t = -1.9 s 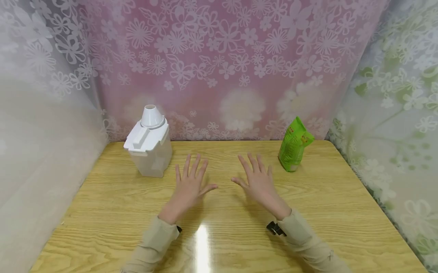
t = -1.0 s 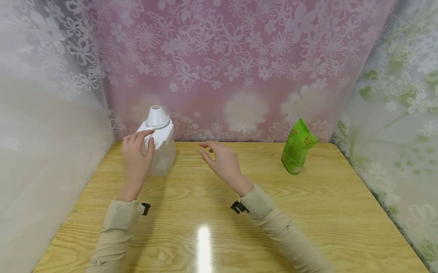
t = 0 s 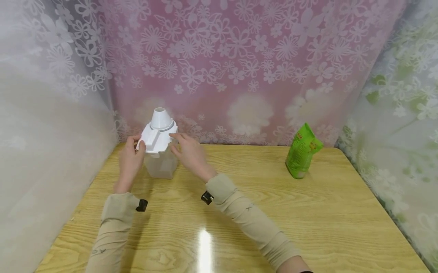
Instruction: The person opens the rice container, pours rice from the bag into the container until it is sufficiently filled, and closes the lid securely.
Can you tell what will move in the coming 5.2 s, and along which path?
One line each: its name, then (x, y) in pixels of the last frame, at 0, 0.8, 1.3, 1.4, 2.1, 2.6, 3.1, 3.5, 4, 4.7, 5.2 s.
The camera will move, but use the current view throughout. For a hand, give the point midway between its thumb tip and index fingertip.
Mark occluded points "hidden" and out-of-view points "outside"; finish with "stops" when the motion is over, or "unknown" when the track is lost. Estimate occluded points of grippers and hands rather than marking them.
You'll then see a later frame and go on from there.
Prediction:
clear rice container with white lid: (160, 146) (163, 147) (168, 148) (168, 148) (172, 150) (179, 151) (184, 152) (190, 153) (197, 154) (206, 155) (212, 156)
left hand: (146, 139) (151, 138) (154, 140) (155, 140) (160, 141) (166, 143) (173, 145) (180, 146) (187, 148) (196, 149) (203, 149)
right hand: (175, 139) (174, 142) (180, 144) (180, 144) (186, 145) (192, 146) (199, 147) (206, 148) (213, 150) (222, 151) (229, 152)

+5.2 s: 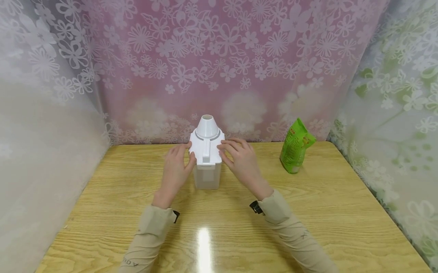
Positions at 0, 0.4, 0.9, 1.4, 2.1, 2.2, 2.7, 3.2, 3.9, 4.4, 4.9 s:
clear rice container with white lid: (207, 155) (212, 156) (217, 157) (221, 159) (226, 162) (226, 163) stops
left hand: (197, 149) (203, 149) (206, 150) (210, 152) (216, 156) (216, 157) (217, 160) (217, 160) (216, 158) (213, 150) (214, 149)
right hand: (223, 150) (229, 151) (235, 153) (240, 156) (246, 156) (247, 157) (249, 160) (234, 161) (229, 162) stops

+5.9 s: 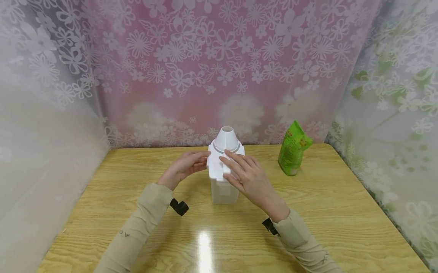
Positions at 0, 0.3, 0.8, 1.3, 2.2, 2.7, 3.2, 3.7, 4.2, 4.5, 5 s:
left hand: (215, 155) (215, 156) (212, 160) (211, 161) (212, 160) (208, 161) (203, 159) (214, 167) (218, 169) stops

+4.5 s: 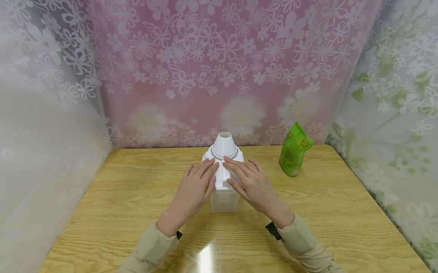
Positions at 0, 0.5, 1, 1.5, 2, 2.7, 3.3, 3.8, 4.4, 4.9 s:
right hand: (230, 172) (232, 169) (248, 153) (247, 156) (245, 161) (244, 162) (243, 161) (243, 160) (245, 157) (244, 147)

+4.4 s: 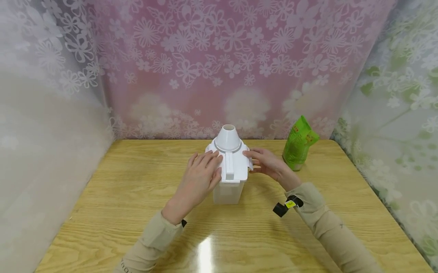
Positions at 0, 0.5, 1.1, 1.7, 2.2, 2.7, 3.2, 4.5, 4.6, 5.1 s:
clear rice container with white lid: (228, 167) (228, 167) (228, 168) (230, 168) (232, 168) (234, 169) stops
left hand: (225, 163) (225, 163) (238, 167) (236, 167) (230, 164) (228, 161) (223, 157) (218, 152) (213, 152) (208, 156)
right hand: (249, 151) (248, 142) (243, 138) (251, 141) (257, 144) (264, 154) (268, 167) (269, 160) stops

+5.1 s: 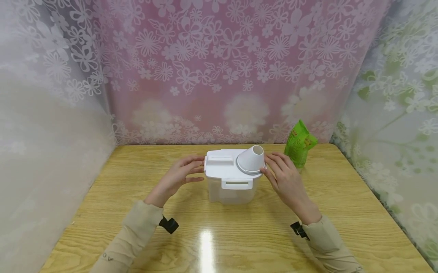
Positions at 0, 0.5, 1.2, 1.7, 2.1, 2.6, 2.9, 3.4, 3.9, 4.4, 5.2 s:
left hand: (207, 159) (211, 163) (211, 163) (211, 161) (218, 153) (237, 165) unknown

